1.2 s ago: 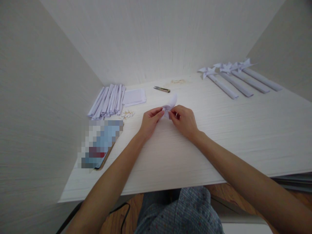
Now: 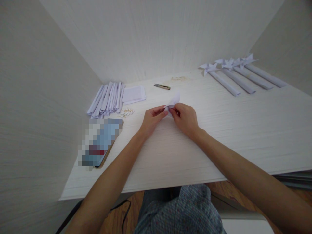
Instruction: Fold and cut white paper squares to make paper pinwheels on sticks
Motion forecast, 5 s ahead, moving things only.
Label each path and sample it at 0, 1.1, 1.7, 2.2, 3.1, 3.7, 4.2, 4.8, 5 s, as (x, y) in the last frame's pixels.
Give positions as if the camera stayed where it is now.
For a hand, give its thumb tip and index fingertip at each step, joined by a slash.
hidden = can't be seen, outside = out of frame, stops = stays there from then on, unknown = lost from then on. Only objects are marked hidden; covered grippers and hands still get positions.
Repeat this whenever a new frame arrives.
left hand: (168, 113)/(169, 106) (169, 114)/(170, 105) (169, 113)/(170, 107) (166, 110)/(164, 107) (166, 109)/(164, 111) (170, 114)/(167, 111) (169, 112)/(169, 113) stops
right hand: (171, 109)/(172, 115) (172, 109)/(171, 112) (171, 109)/(169, 112) (171, 107)/(173, 109) (164, 115)/(172, 106) (165, 113)/(169, 111) (164, 113)/(168, 110) (168, 113)/(170, 109) (168, 113)/(170, 109)

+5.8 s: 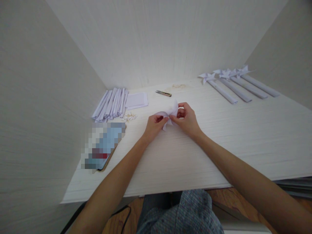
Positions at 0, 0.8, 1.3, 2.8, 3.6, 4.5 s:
left hand: (170, 118)/(169, 121) (169, 116)/(168, 119) (168, 116)/(166, 117) (166, 115)/(163, 119) (164, 112)/(165, 116) (168, 113)/(167, 116)
right hand: (169, 116)/(176, 109) (170, 115)/(176, 108) (175, 108)/(177, 107) (168, 120)/(171, 111) (171, 114)/(171, 111) (170, 116)/(174, 112)

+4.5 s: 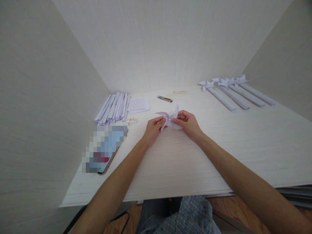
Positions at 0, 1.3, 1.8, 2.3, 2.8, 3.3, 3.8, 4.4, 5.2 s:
left hand: (169, 119)/(169, 121) (172, 124)/(171, 119) (173, 128)/(171, 120) (173, 129)/(170, 117) (173, 127)/(170, 118) (174, 126)/(171, 118) (174, 127)/(172, 118) (166, 125)/(171, 116) (166, 122)/(170, 119)

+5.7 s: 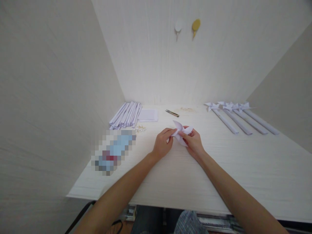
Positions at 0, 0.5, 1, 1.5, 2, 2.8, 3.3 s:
white paper pinwheel head: (180, 132) (182, 133) (183, 132) (182, 131) (184, 130) (190, 127) (192, 127)
rolled white paper stick: hidden hidden hidden hidden (137, 104) (171, 147) (174, 154)
left hand: (172, 137)/(179, 130) (157, 129)/(160, 123) (134, 113)/(136, 112) (127, 113)/(129, 113) (138, 107)/(140, 104) (173, 129)/(178, 135) (181, 134)/(181, 132)
right hand: (178, 132)/(182, 128) (179, 132)/(183, 129) (181, 132)/(184, 128) (181, 130)/(184, 128) (184, 129)/(185, 127) (190, 127)/(190, 128) (191, 126)/(193, 127)

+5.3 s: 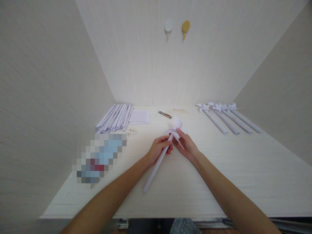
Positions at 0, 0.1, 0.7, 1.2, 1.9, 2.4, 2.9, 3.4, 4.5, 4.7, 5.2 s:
white paper pinwheel head: (175, 131) (175, 131) (175, 133) (176, 134) (172, 130) (169, 128) (166, 126) stops
rolled white paper stick: (159, 161) (159, 161) (160, 165) (162, 167) (162, 164) (162, 162) (164, 160) stops
left hand: (173, 142)/(174, 142) (173, 142)/(174, 141) (175, 144)/(176, 145) (177, 145)/(177, 145) (172, 141)/(176, 141) (169, 138)/(172, 137) (168, 135)/(171, 134) stops
right hand: (176, 129)/(174, 133) (176, 129)/(175, 133) (175, 131)/(174, 136) (176, 131)/(176, 134) (182, 128)/(179, 128) (191, 125)/(186, 124) (181, 129)/(179, 132) (191, 126)/(187, 125) (182, 129)/(180, 132) (178, 131)/(176, 138) (189, 126)/(185, 123)

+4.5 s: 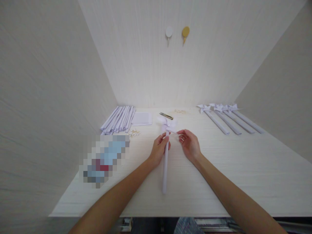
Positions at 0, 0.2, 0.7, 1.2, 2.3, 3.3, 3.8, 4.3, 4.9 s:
white paper pinwheel head: (167, 126) (169, 126) (169, 127) (169, 127) (177, 133) (177, 133) (177, 133) (173, 128) (155, 121)
rolled white paper stick: (166, 160) (166, 160) (166, 160) (166, 160) (161, 163) (162, 164) (162, 164) (166, 161) (165, 152)
left hand: (170, 136)/(172, 135) (170, 136)/(172, 135) (170, 136)/(172, 135) (170, 136)/(172, 134) (175, 141)/(176, 145) (176, 143)/(177, 144) (176, 143)/(177, 146) (172, 138)/(173, 137) (161, 131)/(161, 130)
right hand: (184, 129)/(182, 133) (180, 131)/(178, 139) (191, 127)/(186, 124) (190, 127)/(187, 126) (184, 129)/(182, 129) (179, 131)/(180, 132) (178, 132)/(180, 133) (184, 126)/(182, 130) (163, 150)/(171, 152)

